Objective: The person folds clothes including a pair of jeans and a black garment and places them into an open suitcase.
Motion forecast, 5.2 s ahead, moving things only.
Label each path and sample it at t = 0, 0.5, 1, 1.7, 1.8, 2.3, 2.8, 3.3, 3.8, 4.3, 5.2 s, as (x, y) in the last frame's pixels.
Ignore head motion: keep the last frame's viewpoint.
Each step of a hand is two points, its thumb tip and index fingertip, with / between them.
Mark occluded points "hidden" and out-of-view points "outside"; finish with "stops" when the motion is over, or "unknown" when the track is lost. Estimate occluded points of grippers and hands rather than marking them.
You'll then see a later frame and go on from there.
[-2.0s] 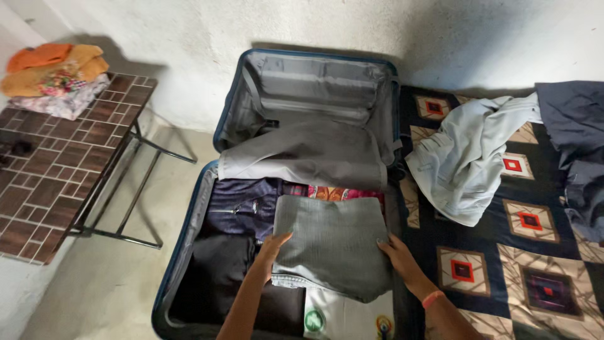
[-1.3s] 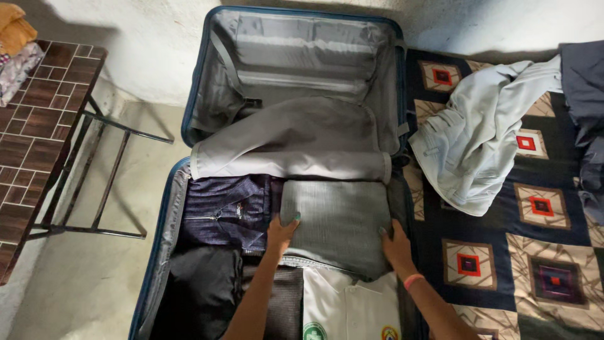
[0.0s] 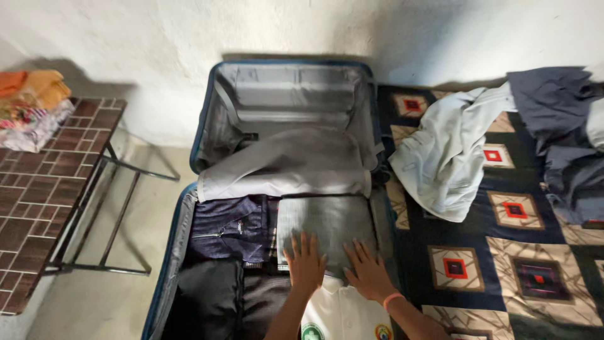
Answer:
sheer black garment with red flowers: hidden hidden hidden outside outside outside outside outside outside outside (589, 312)
left hand: (326, 254)/(312, 232) (341, 280)/(323, 254) (405, 315)/(385, 279) outside/(505, 309) outside/(532, 316) outside outside outside outside outside outside/(517, 319)
right hand: (344, 270)/(346, 245) (370, 288)/(369, 258) (419, 319)/(422, 281) outside/(533, 308) outside/(561, 313) outside outside outside outside outside outside

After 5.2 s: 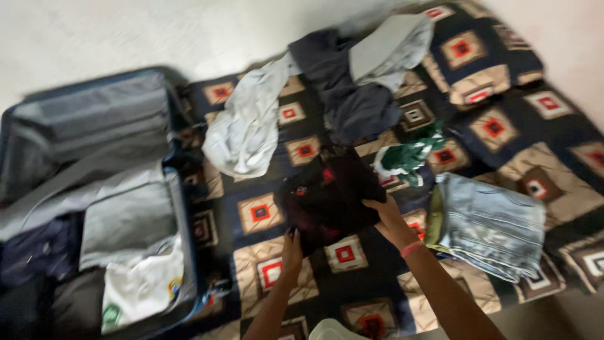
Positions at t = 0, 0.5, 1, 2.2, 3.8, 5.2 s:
sheer black garment with red flowers: (332, 196) (306, 221) (307, 217) (277, 172) (337, 142) (304, 157)
left hand: (300, 230)/(292, 222) (284, 252)/(275, 247) (277, 237)/(265, 227) (257, 117)/(236, 85) (151, 152)/(152, 144) (127, 139)/(121, 137)
right hand: (365, 202)/(364, 191) (344, 233)/(346, 227) (306, 221)/(304, 218) (279, 79)/(266, 63) unknown

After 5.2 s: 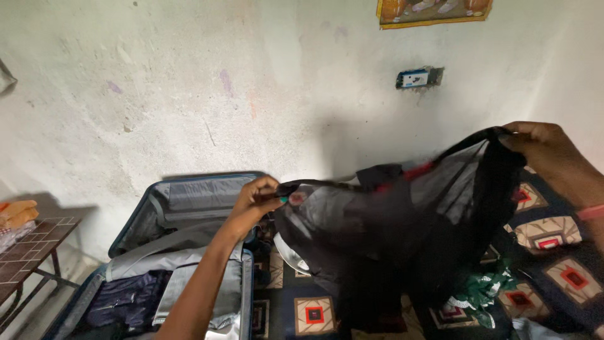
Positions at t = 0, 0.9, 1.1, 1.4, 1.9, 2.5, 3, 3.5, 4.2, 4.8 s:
sheer black garment with red flowers: (396, 241) (404, 236) (399, 237) (395, 230) (382, 260) (377, 245) (388, 258) (362, 269) (376, 282) (389, 287)
left hand: (281, 201)/(278, 199) (270, 210)/(269, 206) (275, 209)/(275, 205) (265, 191)/(265, 195) (350, 196)/(350, 197) (311, 223)/(310, 221) (289, 222)/(293, 222) (319, 248)/(318, 235) (305, 261)/(317, 255) (335, 271)/(342, 256)
right hand: (503, 139)/(494, 139) (529, 124)/(517, 132) (522, 132)/(511, 133) (520, 143)/(510, 143) (376, 214)/(359, 185) (421, 172)/(410, 164) (445, 165)/(435, 144) (379, 200)/(371, 197) (379, 217)/(367, 202) (368, 234)/(364, 229)

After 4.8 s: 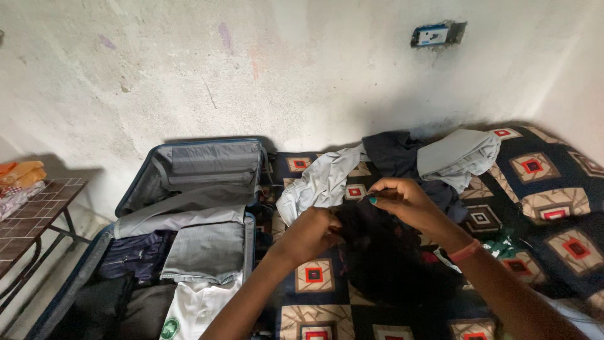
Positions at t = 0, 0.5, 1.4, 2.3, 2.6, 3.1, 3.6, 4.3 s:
sheer black garment with red flowers: (392, 257) (388, 259) (379, 259) (404, 237) (414, 233) (376, 214) (377, 217) (376, 225)
left hand: (336, 241)/(344, 226) (346, 218)/(345, 214) (353, 210)/(354, 209) (343, 218)/(346, 212) (327, 222)/(327, 220) (295, 206)/(291, 195) (289, 186)/(287, 185) (293, 189)/(294, 183)
right hand: (373, 204)/(369, 198) (370, 209)/(367, 204) (372, 204)/(366, 201) (473, 155)/(466, 144) (533, 134)/(529, 124) (514, 133)/(512, 126) (496, 140)/(493, 131) (476, 150)/(478, 140)

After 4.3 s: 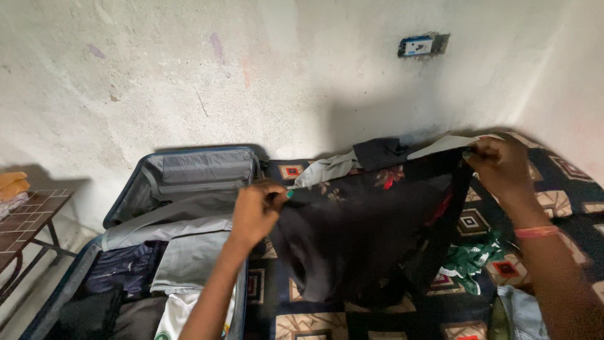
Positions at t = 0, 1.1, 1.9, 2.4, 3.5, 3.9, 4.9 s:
sheer black garment with red flowers: (368, 231) (367, 252) (373, 244) (370, 245) (369, 261) (368, 274) (377, 250)
left hand: (286, 196)/(287, 190) (329, 233)/(333, 224) (311, 234)/(322, 220) (307, 226)/(304, 221) (313, 228)/(320, 222) (349, 228)/(351, 220) (299, 229)/(299, 219)
right hand: (463, 157)/(464, 148) (397, 196)/(391, 188) (431, 187)/(425, 173) (428, 193)/(420, 179) (408, 214)/(397, 188) (368, 242)/(361, 226) (442, 202)/(437, 185)

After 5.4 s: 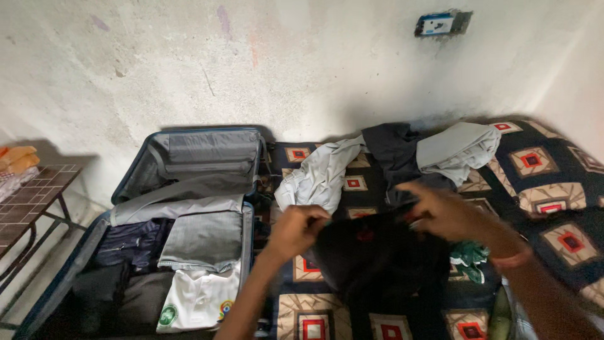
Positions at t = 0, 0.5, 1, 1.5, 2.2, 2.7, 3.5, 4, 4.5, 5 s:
sheer black garment with red flowers: (379, 260) (360, 281) (373, 262) (369, 252) (386, 247) (383, 248) (375, 247) (375, 266) (374, 273) (364, 268)
left hand: (322, 222)/(327, 216) (356, 230)/(357, 222) (324, 245)/(322, 236) (319, 222)/(321, 208) (329, 259)/(331, 243) (302, 216)/(301, 199) (282, 202)/(284, 197) (349, 202)/(345, 198) (361, 216)/(351, 199) (339, 204)/(341, 196)
right hand: (413, 226)/(399, 189) (366, 244)/(360, 232) (409, 212)/(400, 198) (411, 211)/(405, 196) (422, 196)/(417, 184) (430, 198)/(424, 183) (423, 193)/(420, 174) (375, 212)/(371, 201) (376, 204)/(366, 194) (361, 221)/(355, 208)

